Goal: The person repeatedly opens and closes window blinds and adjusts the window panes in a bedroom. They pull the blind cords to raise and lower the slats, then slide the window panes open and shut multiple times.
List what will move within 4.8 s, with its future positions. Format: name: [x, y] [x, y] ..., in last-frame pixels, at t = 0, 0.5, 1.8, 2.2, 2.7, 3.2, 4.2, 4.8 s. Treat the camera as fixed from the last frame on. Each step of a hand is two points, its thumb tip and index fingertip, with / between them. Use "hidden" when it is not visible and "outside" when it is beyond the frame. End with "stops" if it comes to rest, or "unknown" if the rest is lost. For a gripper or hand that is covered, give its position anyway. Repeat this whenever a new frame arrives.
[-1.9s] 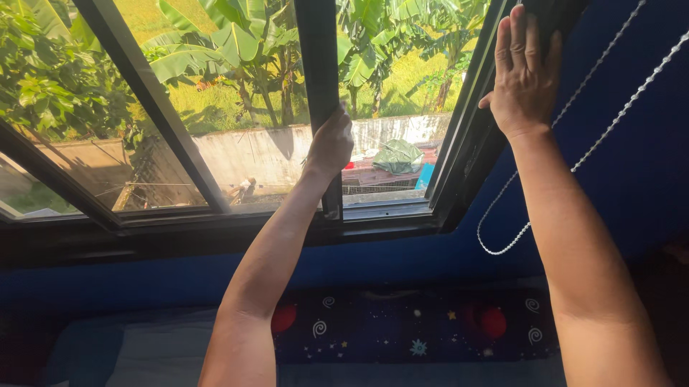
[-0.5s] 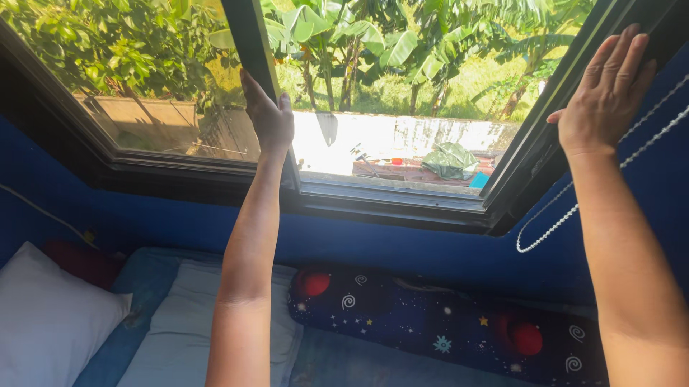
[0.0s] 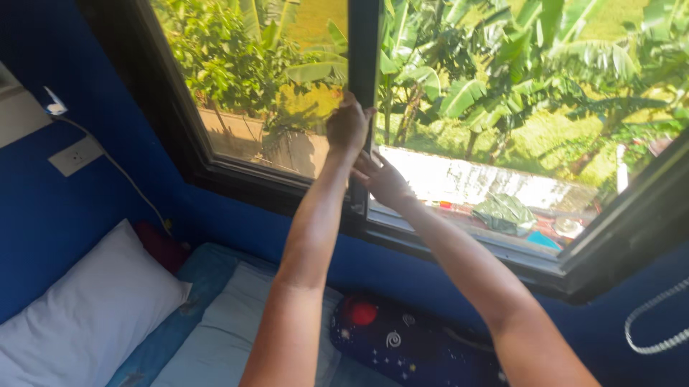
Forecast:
black-framed sliding window pane: [264, 81] [261, 67] [432, 81] [459, 80] [455, 90] [491, 97] stops
left hand: [374, 112]/[347, 101] [375, 109]/[344, 95] [522, 164]/[534, 125] [609, 178]/[602, 138] [640, 188]/[626, 145] [406, 113]/[400, 90] [233, 55]/[192, 54] outside
right hand: [368, 186]/[354, 172] [357, 186]/[349, 176] [501, 215]/[492, 206] [557, 224]/[545, 210] [570, 233]/[562, 217] [413, 189]/[396, 166] [402, 172]/[382, 129] [402, 178]/[381, 133]

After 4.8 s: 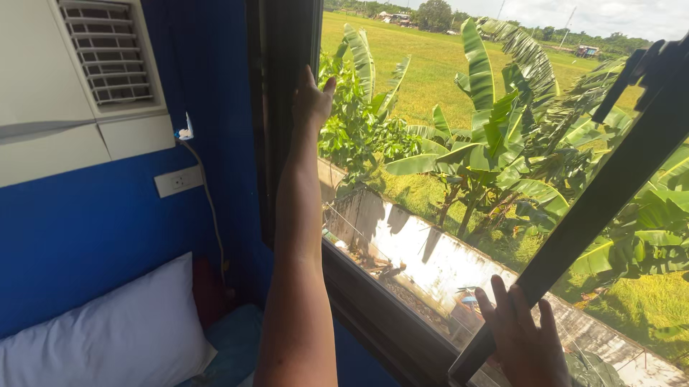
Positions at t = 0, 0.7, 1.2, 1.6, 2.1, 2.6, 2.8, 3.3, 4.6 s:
left hand: [334, 82]/[304, 66] [311, 65]/[292, 27] [310, 106]/[293, 88] [323, 105]/[302, 96] [420, 254]/[444, 262] [429, 259]/[454, 270] [423, 262]/[447, 269] [422, 294]/[438, 305] [417, 305]/[418, 307]
right hand: [491, 354]/[479, 285] [467, 313]/[464, 277] [471, 307]/[458, 274] [462, 315]/[454, 282] [443, 315]/[437, 258] [453, 319]/[445, 272] [444, 292]/[441, 264] [464, 323]/[449, 300] [466, 310]/[460, 299]

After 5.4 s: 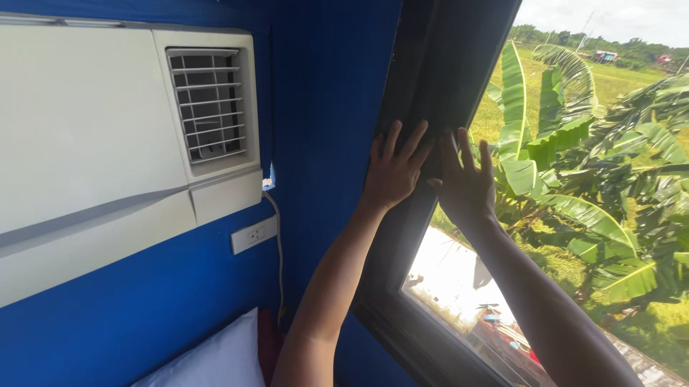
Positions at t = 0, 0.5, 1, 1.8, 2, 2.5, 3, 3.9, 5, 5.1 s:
black-framed sliding window pane: [576, 215] [576, 215] [576, 215] [583, 210] [593, 210] [647, 251] outside outside outside outside
left hand: [421, 166]/[432, 141] [420, 161]/[426, 145] [422, 162]/[428, 146] [421, 163]/[430, 147] [413, 165]/[439, 144] [421, 172]/[440, 149] [444, 216]/[458, 194] [473, 290]/[468, 285] outside outside
right hand: [430, 179]/[442, 134] [426, 210]/[429, 180] [456, 125]/[465, 85] [472, 73]/[475, 71] [468, 73]/[477, 73] [538, 108]/[554, 111] [588, 266]/[602, 232] outside outside outside

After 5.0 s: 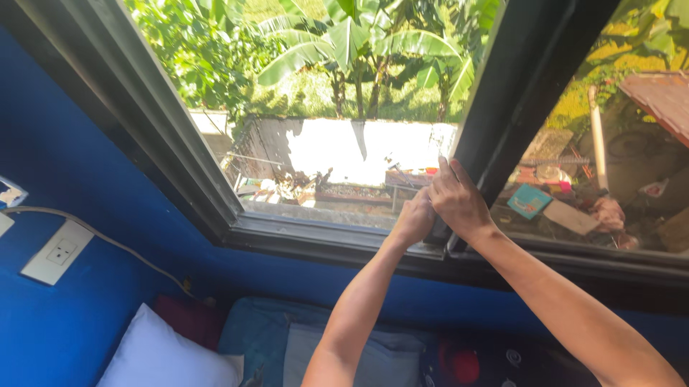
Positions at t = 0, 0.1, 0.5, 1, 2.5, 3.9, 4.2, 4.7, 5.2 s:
black-framed sliding window pane: [603, 134] [597, 132] [541, 126] [455, 112] [330, 69] outside stops
left hand: [432, 202]/[436, 189] [432, 202]/[437, 188] [384, 197]/[387, 178] [321, 194]/[325, 166] [188, 106]/[154, 82] [286, 93]/[256, 56] [508, 145]/[535, 107] [518, 16]/outside [549, 1]/outside
right hand: [439, 191]/[441, 184] [439, 189]/[440, 184] [386, 187]/[379, 175] [350, 176]/[334, 146] [381, 176]/[389, 165] [439, 176]/[450, 178] [457, 221]/[449, 199] [459, 232]/[477, 203] [456, 228]/[471, 199]

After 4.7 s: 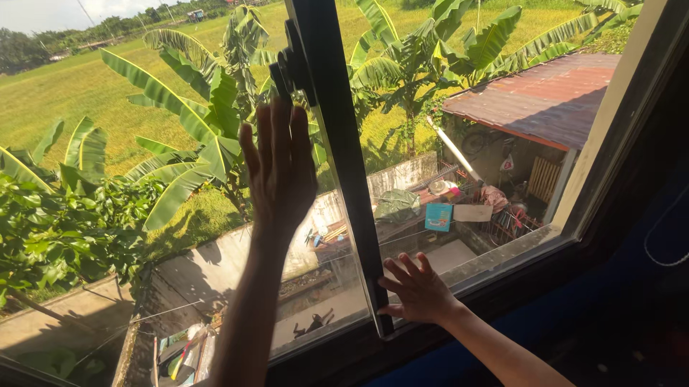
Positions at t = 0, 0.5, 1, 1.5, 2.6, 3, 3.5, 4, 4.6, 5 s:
white beaded blind cord: [662, 231] [662, 231] [662, 231] [662, 231] [662, 231] [662, 231] [662, 231] outside outside outside
left hand: [297, 147]/[299, 114] [307, 134]/[291, 85] [257, 94]/[263, 83] [235, 90]/[236, 74] [123, 71]/[102, 44] [251, 210]/[182, 181] [267, 217]/[222, 199] [269, 224]/[230, 201] [541, 221]/[526, 206] outside
right hand: [381, 313]/[379, 279] [378, 308]/[374, 275] [368, 318]/[363, 282] [331, 284]/[303, 256] [313, 311]/[291, 259] [512, 206]/[526, 168] outside [658, 122]/[662, 119] [612, 249]/[602, 250] [664, 288]/[654, 282]

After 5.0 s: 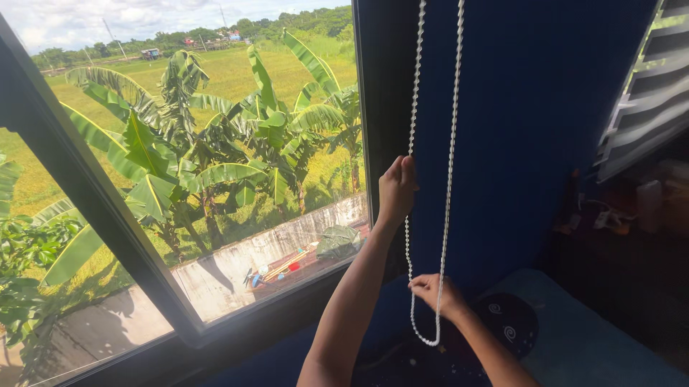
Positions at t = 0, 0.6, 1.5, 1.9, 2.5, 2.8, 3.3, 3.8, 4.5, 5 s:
white beaded blind cord: [431, 167] [429, 156] [446, 140] [417, 150] [405, 175] [407, 190] [395, 167] [422, 202] [436, 261] [412, 242]
gray striped roller blind: hidden hidden outside outside [203, 83] [202, 114] [202, 135] [230, 173] [245, 245] [227, 254]
left hand: [409, 158]/[415, 176] [414, 326]/[420, 316] [408, 254]/[421, 240] [403, 169]/[406, 177] [388, 192]/[400, 185] [402, 243]/[404, 248] [380, 201]/[390, 194] [406, 316]/[407, 319] [415, 367]/[416, 361] [402, 279]/[403, 279]
right hand: [414, 283]/[414, 279] [414, 161]/[408, 157] [428, 187]/[414, 199] [399, 240]/[386, 235] [389, 239]/[385, 251] [417, 214]/[404, 208] [386, 262]/[381, 273] [420, 247]/[406, 245] [435, 284]/[422, 275] [388, 342]/[387, 345]

